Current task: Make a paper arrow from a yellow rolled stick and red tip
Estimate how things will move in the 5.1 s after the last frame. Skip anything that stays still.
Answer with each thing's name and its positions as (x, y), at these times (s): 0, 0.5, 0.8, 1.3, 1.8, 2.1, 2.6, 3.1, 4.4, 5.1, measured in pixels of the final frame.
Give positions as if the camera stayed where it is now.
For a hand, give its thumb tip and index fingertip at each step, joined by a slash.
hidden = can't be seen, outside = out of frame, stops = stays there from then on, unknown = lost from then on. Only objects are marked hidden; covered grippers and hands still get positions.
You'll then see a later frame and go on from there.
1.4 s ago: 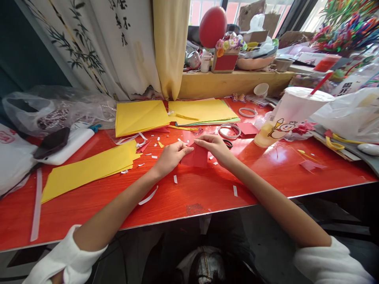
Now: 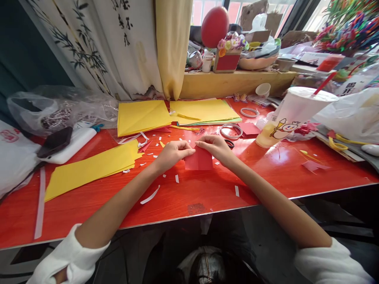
red folded paper piece: (199, 159) (199, 156) (194, 161) (196, 161) (202, 153) (197, 156) (193, 153) (193, 155) (194, 159) (195, 159)
left hand: (195, 151)/(189, 156) (189, 150)/(184, 156) (192, 143)/(191, 145) (194, 150)/(189, 156) (193, 150)/(189, 156) (195, 152)/(193, 154) (191, 144)/(190, 150) stops
right hand: (197, 142)/(199, 150) (199, 140)/(200, 148) (195, 144)/(196, 151) (194, 145)/(197, 154) (201, 138)/(202, 146) (199, 136)/(197, 148) (197, 138)/(190, 147) (193, 151)/(192, 153) (193, 151)/(195, 157) (193, 151)/(196, 156)

